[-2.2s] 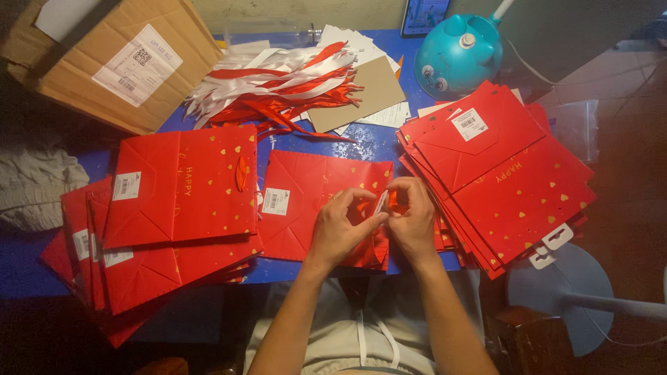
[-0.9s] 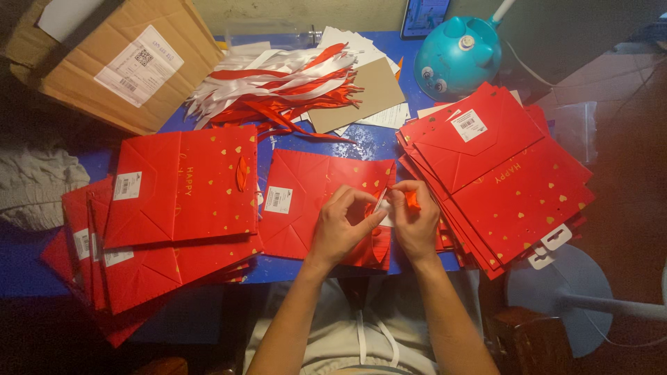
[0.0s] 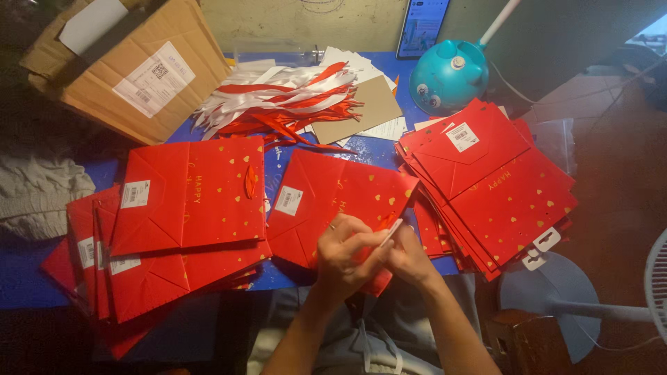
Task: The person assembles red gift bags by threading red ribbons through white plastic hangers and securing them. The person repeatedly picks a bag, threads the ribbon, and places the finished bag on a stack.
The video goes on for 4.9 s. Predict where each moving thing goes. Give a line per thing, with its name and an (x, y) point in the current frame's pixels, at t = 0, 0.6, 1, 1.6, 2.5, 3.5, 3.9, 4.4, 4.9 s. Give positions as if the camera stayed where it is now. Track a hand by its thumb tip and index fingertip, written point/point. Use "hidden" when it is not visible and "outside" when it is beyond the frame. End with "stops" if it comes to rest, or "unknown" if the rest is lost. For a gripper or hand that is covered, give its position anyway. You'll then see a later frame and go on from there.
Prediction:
red gift bag with gold hearts: (339, 214) (345, 222) (344, 223) (375, 171) (195, 211) stops
red gift bag with gold hearts: (492, 180) (492, 180) (492, 180) (492, 180) (492, 180) (492, 180) (488, 174) (458, 186) (461, 181)
red satin ribbon: (386, 224) (392, 220) (383, 220) (333, 217) (254, 211) stops
left hand: (387, 243)/(382, 236) (370, 235)/(364, 230) (386, 241)/(376, 233) (382, 253)/(387, 250) (330, 229)/(330, 226) (459, 249)/(462, 215) (463, 244)/(465, 223) (431, 261)/(439, 238) (419, 251)/(429, 236)
right hand: (379, 245)/(375, 236) (390, 242)/(392, 237) (434, 247)/(434, 200) (444, 234)/(464, 215) (339, 230)/(331, 217) (463, 243)/(462, 232) (472, 244)/(479, 230) (438, 247)/(445, 224) (462, 240)/(464, 223)

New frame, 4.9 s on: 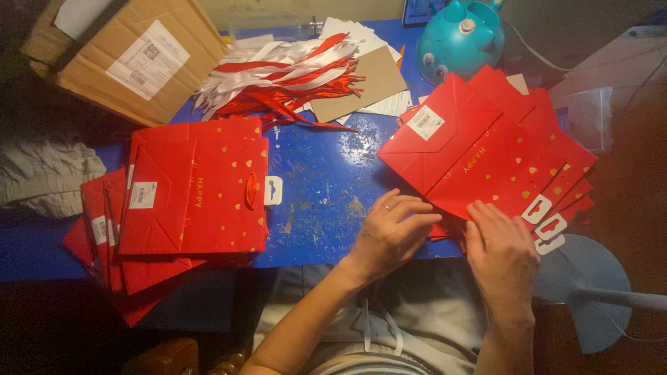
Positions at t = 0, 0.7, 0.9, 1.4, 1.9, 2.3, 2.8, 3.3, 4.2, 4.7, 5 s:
red gift bag with gold hearts: (198, 192) (198, 192) (198, 192) (159, 201) (152, 204) stops
red gift bag with gold hearts: (471, 159) (367, 181) (372, 181) (372, 181) (368, 184) (353, 186) (333, 196) (328, 197) stops
red satin ribbon: (251, 191) (251, 191) (251, 191) (214, 200) (203, 203) stops
red satin ribbon: (310, 123) (310, 123) (310, 123) (310, 123) (310, 123) (310, 123) (310, 123) (363, 123) (550, 194) (467, 218) (466, 219)
left hand: (426, 233)/(436, 217) (343, 213)/(340, 200) (328, 220)/(311, 194) (320, 227)/(290, 197) (359, 213)/(353, 177) (410, 218)/(378, 170) (380, 228)/(355, 190) (380, 219)/(353, 178) (388, 202)/(374, 157) (365, 203)/(350, 152) (362, 202)/(343, 151)
right hand: (473, 222)/(476, 204) (383, 211)/(374, 192) (318, 197)/(309, 170) (277, 198)/(261, 172) (357, 189)/(362, 150) (428, 168)/(448, 135) (347, 146)/(352, 114) (402, 136)/(406, 132) (549, 236)/(550, 226) (385, 192)/(383, 186) (373, 208)/(376, 201)

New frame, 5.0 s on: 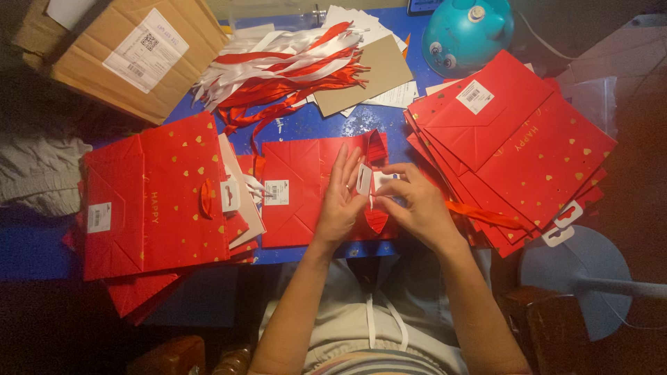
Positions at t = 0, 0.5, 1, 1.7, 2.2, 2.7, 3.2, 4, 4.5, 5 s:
red gift bag with gold hearts: (326, 192) (326, 191) (323, 194) (329, 207) (338, 210) (321, 211) (319, 208) (322, 198) stops
red satin ribbon: (474, 213) (472, 213) (464, 213) (466, 224) (461, 224) (452, 230) (448, 226) (352, 211) (337, 191) (334, 203)
left hand: (366, 196)/(346, 144) (380, 195)/(360, 149) (382, 203)/(371, 197) (370, 218)/(367, 214) (388, 225)/(385, 216) (361, 227)/(359, 223) (350, 220)/(348, 219) (369, 215)/(364, 211) (374, 215)/(358, 197) (359, 209)/(360, 207)
right hand: (378, 202)/(380, 195) (384, 202)/(387, 195) (386, 210)/(380, 192) (385, 229)/(387, 219) (399, 235)/(397, 221) (376, 238)/(379, 224) (374, 232)/(375, 219) (378, 223)/(381, 215) stops

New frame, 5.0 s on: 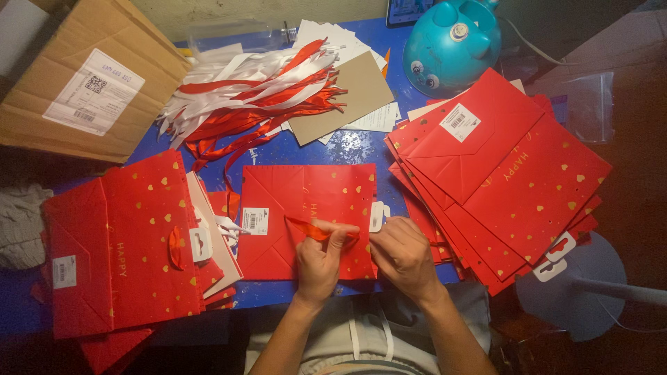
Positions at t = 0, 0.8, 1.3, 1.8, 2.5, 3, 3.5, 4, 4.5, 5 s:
red satin ribbon: (318, 230) (322, 203) (324, 193) (326, 200) (335, 205) (326, 206) (292, 205) (256, 224) (346, 240) (348, 236)
left hand: (347, 228)/(348, 226) (356, 238)/(345, 223) (357, 232)/(347, 222) (350, 229)/(347, 229) (362, 244)/(352, 224) (351, 232)/(352, 225) (296, 213)/(301, 207) (161, 211)/(177, 203) (338, 206)/(338, 199) (344, 210)/(341, 206)
right hand: (370, 245)/(371, 236) (372, 240)/(373, 233) (371, 238)/(373, 232) (373, 239)/(375, 234) (374, 239)/(376, 234) (364, 242)/(375, 230) (367, 235)/(372, 227) (372, 235)/(380, 234) (376, 235)/(378, 193) (377, 236)/(378, 194)

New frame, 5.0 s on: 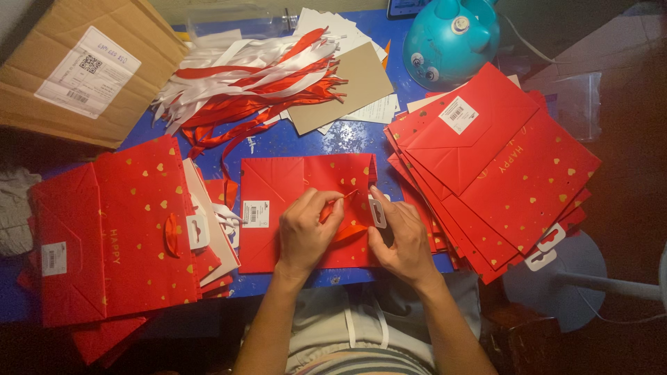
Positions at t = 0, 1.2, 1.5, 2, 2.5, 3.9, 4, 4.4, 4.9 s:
red satin ribbon: (344, 228) (347, 231) (349, 230) (347, 231) (346, 231) (344, 205) (376, 189) (380, 202) (390, 206)
left hand: (340, 202)/(337, 198) (355, 198)/(351, 193) (355, 196)/(351, 190) (352, 197)/(347, 193) (349, 195)/(346, 190) (360, 198)/(343, 196) stops
right hand: (372, 228)/(374, 186) (373, 211)/(372, 177) (366, 197)/(366, 182) (383, 184)/(381, 180) (366, 196)/(366, 182) (365, 203)/(361, 196) (374, 196)/(370, 191) (368, 201)/(368, 196) (376, 189)/(379, 184)

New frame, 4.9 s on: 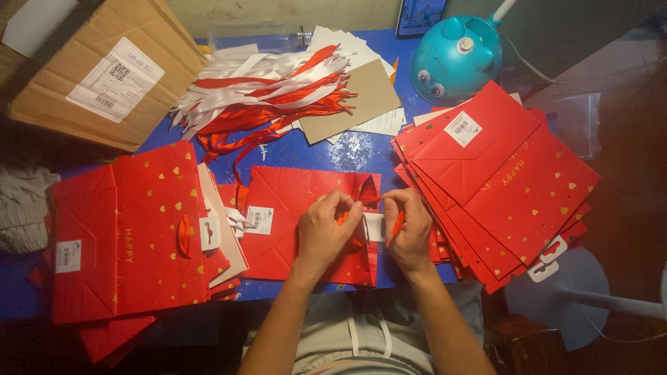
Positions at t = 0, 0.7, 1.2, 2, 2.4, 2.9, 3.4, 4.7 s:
red gift bag with gold hearts: (312, 225) (312, 224) (315, 227) (318, 233) (327, 232) (328, 210) (335, 212) (319, 223)
red satin ribbon: (394, 217) (413, 213) (382, 244) (356, 212) hidden hidden hidden hidden
red satin ribbon: hidden hidden hidden hidden hidden hidden (250, 141) (320, 205)
left hand: (360, 205)/(348, 208) (359, 204)/(348, 209) (364, 212)/(348, 219) (354, 220)/(342, 232) (404, 268)/(390, 267) (386, 323)/(376, 322) (363, 221)/(344, 182) (379, 239)/(383, 219)
right hand: (380, 199)/(383, 195) (405, 202)/(406, 200) (365, 236)/(359, 209) (392, 249)/(390, 209) (410, 243)/(387, 228) (369, 298)/(357, 280) (411, 247)/(411, 261) (388, 220)/(385, 201)

